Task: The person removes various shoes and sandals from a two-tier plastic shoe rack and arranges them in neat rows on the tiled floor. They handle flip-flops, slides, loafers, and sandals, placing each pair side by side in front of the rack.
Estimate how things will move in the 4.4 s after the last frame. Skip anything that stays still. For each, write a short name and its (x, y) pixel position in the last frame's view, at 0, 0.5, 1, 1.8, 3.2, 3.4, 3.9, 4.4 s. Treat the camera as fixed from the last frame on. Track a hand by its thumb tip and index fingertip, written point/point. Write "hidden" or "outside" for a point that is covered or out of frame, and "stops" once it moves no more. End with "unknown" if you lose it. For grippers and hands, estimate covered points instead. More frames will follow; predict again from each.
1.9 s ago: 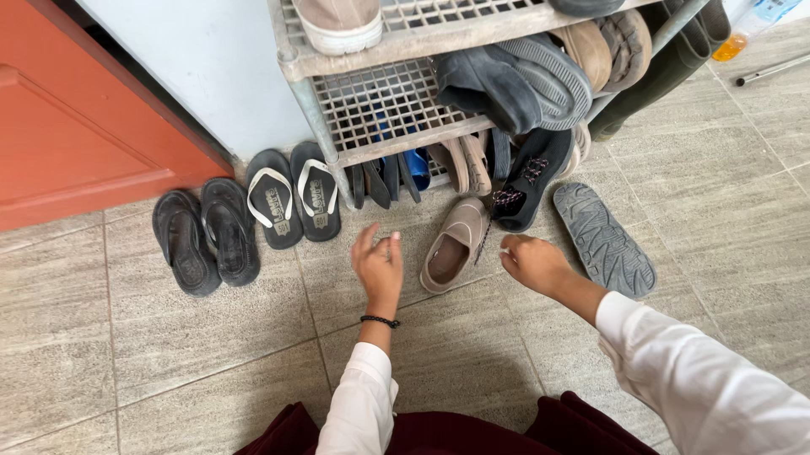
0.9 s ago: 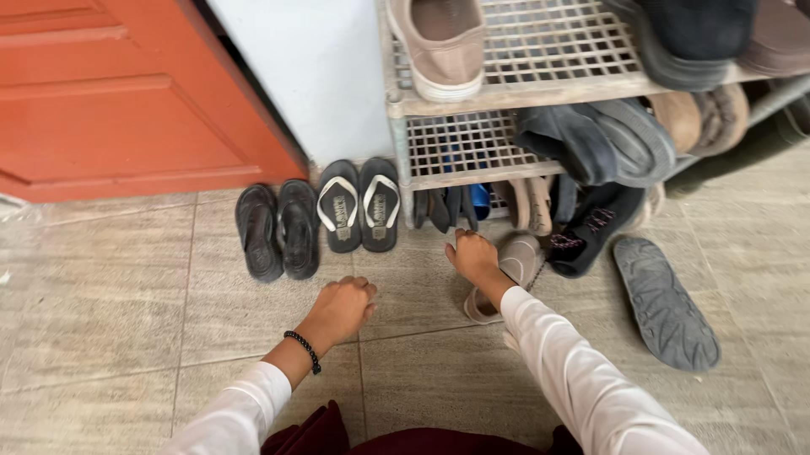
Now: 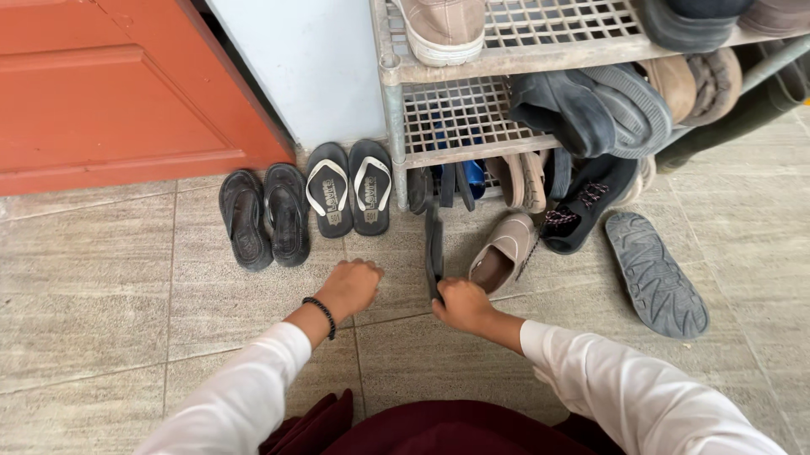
black slide sandal: (434, 253) (429, 296) (429, 296) (429, 296) (429, 296) (429, 296) (429, 296) (417, 294)
blue slide sandal: (470, 181) (470, 181) (470, 181) (461, 180) (434, 268) (408, 279) (376, 254) (377, 259)
left hand: (374, 291)/(375, 280) (367, 289)/(368, 278) (343, 300)/(343, 291) (353, 311)/(351, 296) (399, 296)/(375, 201) (385, 321)/(372, 227) (344, 315)/(348, 249) (349, 311)/(352, 258)
right hand: (439, 304)/(448, 302) (452, 275)/(461, 263) (473, 217)/(487, 210) (458, 217)/(473, 214) (457, 228)/(468, 238) (431, 245)/(445, 251) (449, 232)/(453, 237) (438, 299)/(432, 272)

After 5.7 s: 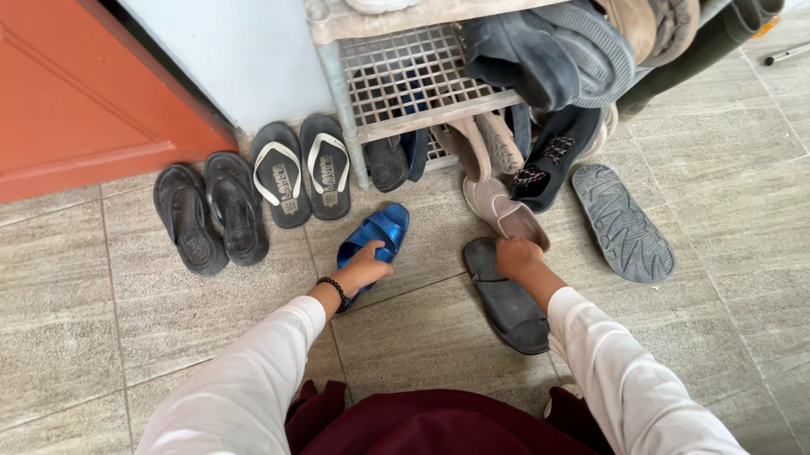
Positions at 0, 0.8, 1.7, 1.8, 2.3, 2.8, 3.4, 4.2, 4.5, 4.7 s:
blue slide sandal: (373, 245) (389, 274) stops
blue slide sandal: (415, 153) (415, 153) (411, 160) (417, 162) (427, 175) (425, 215) (381, 241) (354, 277) (345, 269) (335, 265)
left hand: (392, 271)/(382, 243) (343, 280)/(347, 243) (303, 347)/(299, 307) (304, 335)/(301, 297) (345, 295)/(348, 256) (356, 272)/(351, 241) (350, 228)/(347, 218) (331, 239)/(316, 208) (317, 235)/(308, 206) (315, 238)/(309, 208)
right hand: (504, 255)/(504, 251) (436, 204)/(446, 201) (416, 177)/(436, 175) (423, 181)/(444, 175) (446, 188)/(473, 187) (461, 236)/(463, 243) (425, 273)/(427, 268) (401, 310)/(409, 287) (391, 309)/(397, 287) (389, 303)/(398, 279)

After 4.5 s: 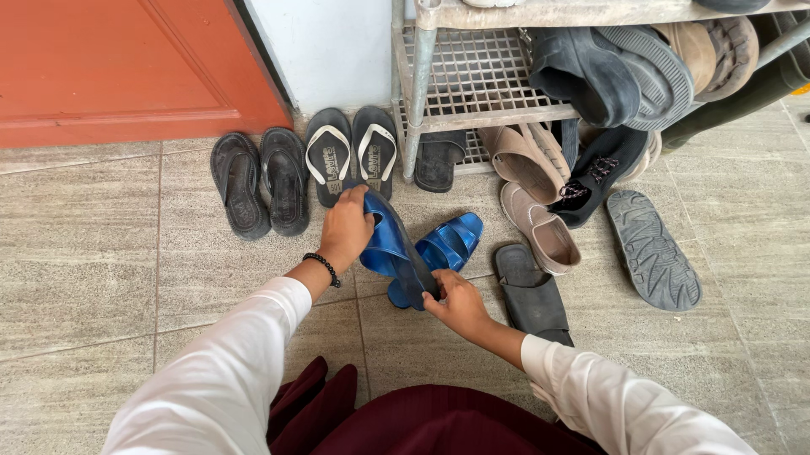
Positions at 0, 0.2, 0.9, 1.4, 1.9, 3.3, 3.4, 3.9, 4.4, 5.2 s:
blue slide sandal: (444, 252) (444, 252) (428, 258) (375, 268) (294, 285) (230, 294) (230, 293) (212, 291) (185, 207) (182, 194)
blue slide sandal: (394, 249) (384, 244) (295, 277) (261, 293) (263, 289) (167, 303) (163, 302) (148, 296) (131, 208) (131, 198)
left hand: (367, 215)/(363, 186) (365, 218)/(364, 189) (296, 238)/(300, 231) (258, 251)/(257, 251) (263, 269)/(247, 235) (224, 331)/(201, 325) (231, 331)/(220, 321) (209, 308)/(177, 295) (178, 225)/(144, 210) (199, 207)/(147, 190)
right hand: (425, 297)/(432, 277) (423, 291)/(433, 270) (436, 260)/(456, 224) (391, 262)/(393, 223) (302, 281)/(295, 247) (268, 306)/(265, 280) (274, 312)/(272, 295) (270, 339)/(263, 318) (306, 288)/(306, 266) (327, 284)/(327, 263)

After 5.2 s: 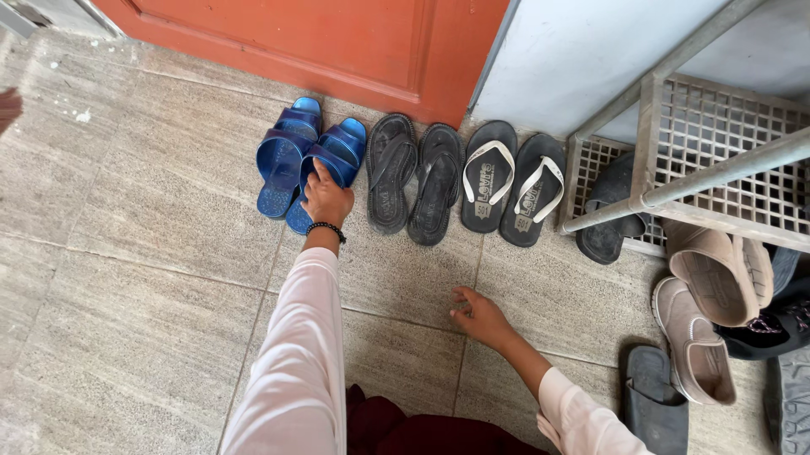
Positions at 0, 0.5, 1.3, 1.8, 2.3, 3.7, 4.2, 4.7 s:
dark clog with orange star charm: outside outside outside outside outside (670, 297) (607, 280) (593, 303)
left hand: (349, 191)/(310, 160) (375, 185)/(340, 155) (490, 224)/(469, 180) (595, 311)/(593, 259) (596, 348)/(606, 300) (659, 300)/(622, 262) (609, 280)/(608, 239) (595, 303)/(592, 264)
right hand: (453, 315)/(455, 290) (493, 306)/(492, 287) (722, 383)/(721, 356) outside outside (725, 386)/(779, 361) outside outside

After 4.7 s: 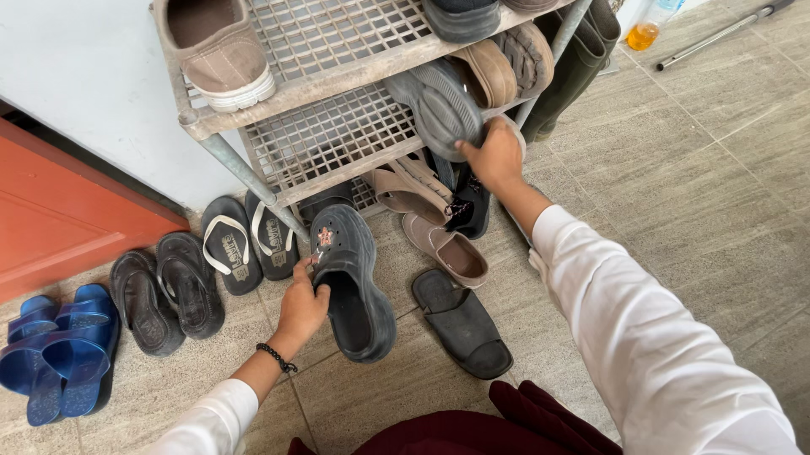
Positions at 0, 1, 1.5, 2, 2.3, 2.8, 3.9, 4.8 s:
dark clog with orange star charm: (351, 282) (326, 307) (309, 333) (293, 337) (284, 343) (273, 344) (266, 344) (258, 340)
dark clog with silver star charms: (437, 107) (400, 219) (377, 336) (347, 284) (348, 284) (339, 325) (310, 328) (323, 323)
left hand: (323, 287)/(307, 261) (300, 308)/(283, 285) (287, 337)/(267, 312) (274, 343)/(248, 324) (265, 349)/(238, 330) (255, 353)/(233, 331) (249, 345)/(223, 326) (319, 327)/(297, 286)
right hand: (459, 146)/(490, 130) (457, 254)/(464, 233) (422, 273)/(436, 290) (386, 302)/(394, 279) (381, 262)/(395, 246) (355, 323)/(379, 318) (320, 361)/(319, 318) (516, 256)/(528, 240)

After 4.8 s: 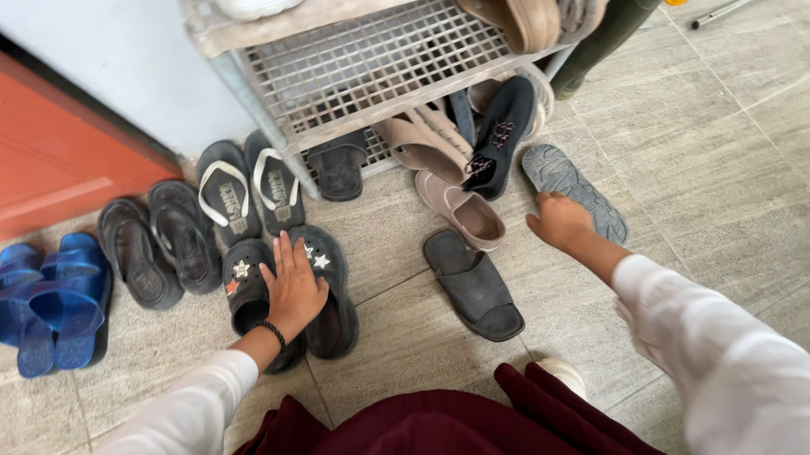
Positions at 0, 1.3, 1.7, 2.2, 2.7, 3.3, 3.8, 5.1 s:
black lace-up sneaker: (500, 136) (547, 240) (561, 256) stops
grey velcro slide sandal: (575, 190) (575, 190) (575, 190) (560, 206) (567, 197) (569, 231) (555, 231) (598, 203)
left hand: (321, 282)/(297, 240) (381, 286)/(385, 247) (401, 276)/(409, 238) (372, 298)/(373, 260) (403, 273)/(407, 237) (436, 289)/(438, 255) (432, 287)/(433, 254) (457, 291)/(457, 255)
right hand: (527, 217)/(540, 200) (568, 249)/(553, 243) (583, 221)/(589, 209) (593, 227)/(604, 232) (598, 210)/(603, 205) (638, 183)/(638, 188) (573, 238)/(576, 238) (539, 226)/(543, 197)

